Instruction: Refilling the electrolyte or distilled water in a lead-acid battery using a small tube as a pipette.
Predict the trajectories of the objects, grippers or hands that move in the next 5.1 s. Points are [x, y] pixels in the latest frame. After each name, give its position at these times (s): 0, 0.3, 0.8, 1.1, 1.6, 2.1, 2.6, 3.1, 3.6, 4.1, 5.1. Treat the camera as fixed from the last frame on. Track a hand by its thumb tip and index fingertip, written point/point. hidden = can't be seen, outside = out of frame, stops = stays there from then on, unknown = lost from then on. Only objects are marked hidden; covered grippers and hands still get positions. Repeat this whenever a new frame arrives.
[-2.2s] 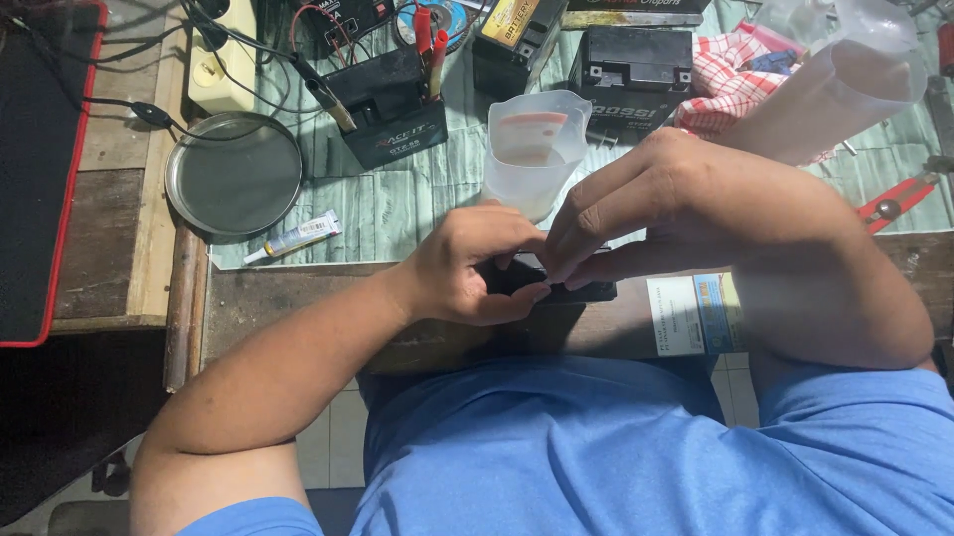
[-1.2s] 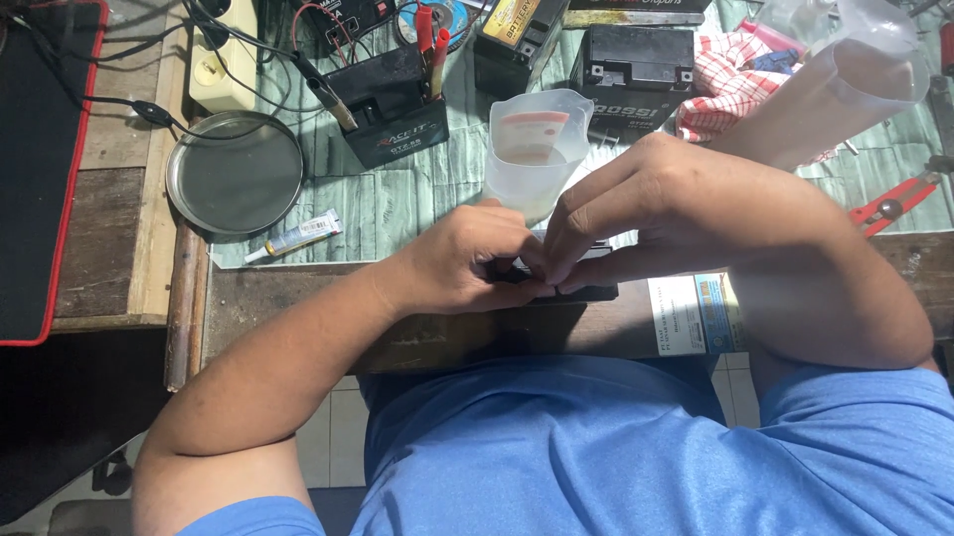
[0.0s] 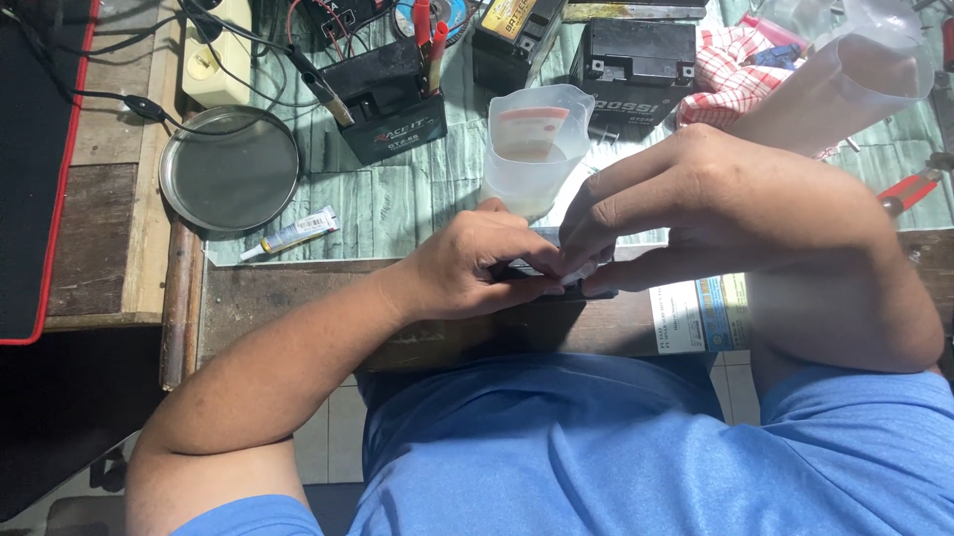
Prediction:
left hand: [553, 291]/[562, 272] [548, 288]/[557, 271] [547, 287]/[557, 272] [552, 288]/[556, 274] [549, 290]/[549, 279] [552, 292]/[550, 275] [558, 296]/[559, 278] [549, 285]/[540, 276] [556, 288]/[545, 282] [555, 290]/[551, 279] [550, 289]/[553, 275]
right hand: [594, 292]/[566, 272] [581, 287]/[566, 267] [579, 289]/[564, 273] [586, 297]/[569, 279] [577, 292]/[564, 284] [569, 297]/[551, 288] [577, 294]/[557, 286] [559, 294]/[565, 269] [570, 287]/[617, 263] [584, 275]/[619, 253] [582, 282]/[608, 254]

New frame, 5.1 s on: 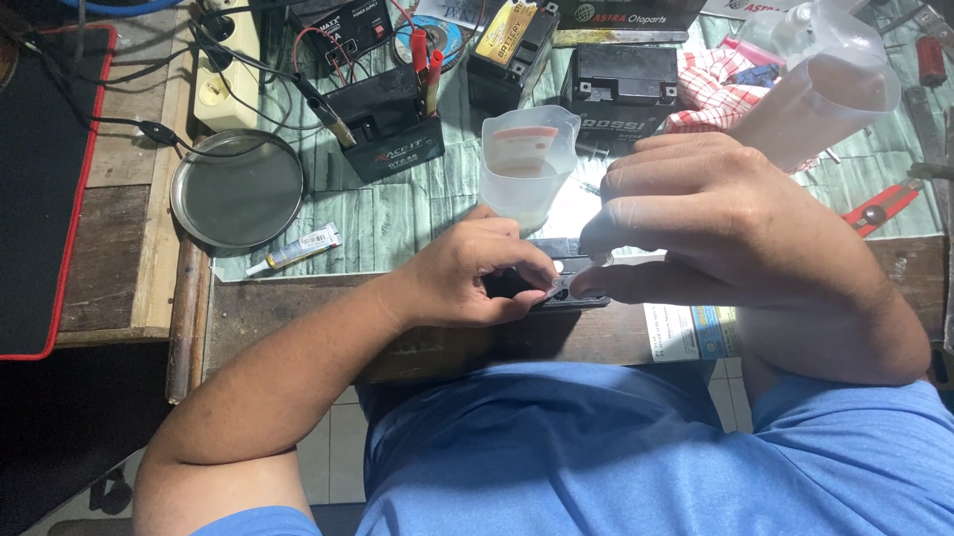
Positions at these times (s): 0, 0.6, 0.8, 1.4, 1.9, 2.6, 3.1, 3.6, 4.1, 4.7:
thin clear plastic syringe tube: [578, 271] [576, 271] [579, 270] [576, 274] [573, 278] [574, 281] [575, 283] [574, 284] [576, 282] [637, 267]
left hand: [545, 298]/[547, 284] [545, 299]/[547, 285] [542, 296]/[546, 285] [539, 292]/[528, 289] [538, 293]/[515, 288] [542, 299]/[532, 291] [543, 300]/[539, 289] [542, 301]/[540, 286] [542, 301]/[535, 285] [549, 294]/[550, 274]
right hand: [570, 287]/[594, 261] [583, 287]/[592, 253] [614, 275]/[586, 246] [606, 243]/[539, 278] [598, 250]/[536, 282] [597, 259]/[545, 298] [598, 270]/[559, 301] [601, 273]/[565, 302] [606, 269]/[565, 299] [718, 218]/[604, 260]

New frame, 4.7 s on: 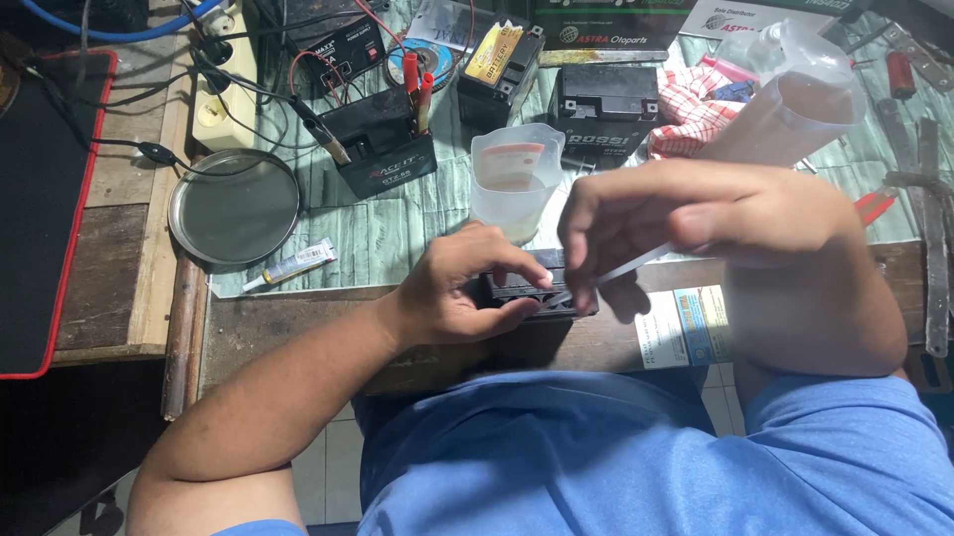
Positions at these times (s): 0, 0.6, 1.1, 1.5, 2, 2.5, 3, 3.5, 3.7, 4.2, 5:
thin clear plastic syringe tube: [614, 274] [611, 115] [571, 139] [567, 140] [558, 151] [562, 151] [622, 90] [614, 256] [567, 268] [542, 292] [537, 301]
left hand: [538, 303]/[539, 284] [499, 282]/[486, 286] [501, 286]/[489, 290] [509, 288]/[494, 288] [510, 290]/[495, 290] [509, 289]/[493, 289] [508, 286]/[490, 286] [508, 283]/[495, 285] [513, 281]/[496, 285] [517, 280]/[498, 283] [520, 289]/[502, 285]
right hand: [682, 227]/[587, 269] [719, 22]/[620, 77] [600, 99]/[575, 112] [583, 115]/[584, 106] [571, 146]/[584, 117] [579, 134]/[585, 112] [663, 65]/[669, 55] [625, 268]/[623, 235] [564, 278]/[571, 269] [551, 294]/[542, 283] [541, 314]/[551, 298]

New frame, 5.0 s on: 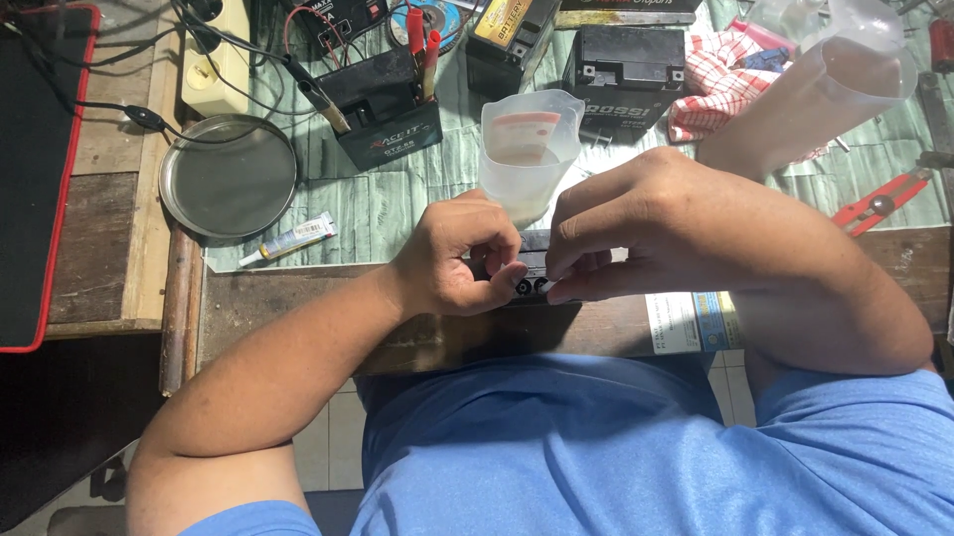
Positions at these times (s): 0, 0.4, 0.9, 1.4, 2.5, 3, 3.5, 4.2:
left hand: [530, 270]/[510, 265] [540, 294]/[531, 271] [539, 297]/[535, 272] [545, 287]/[530, 281] [551, 300]/[539, 290] [551, 298]/[538, 290] [552, 299]/[538, 290] [521, 291]/[562, 243]
right hand: [553, 298]/[564, 282] [549, 295]/[550, 282] [551, 294]/[539, 280] [551, 283]/[559, 264] [567, 261]/[611, 239] [565, 266]/[604, 242] [567, 260]/[608, 245] [565, 258]/[620, 242]

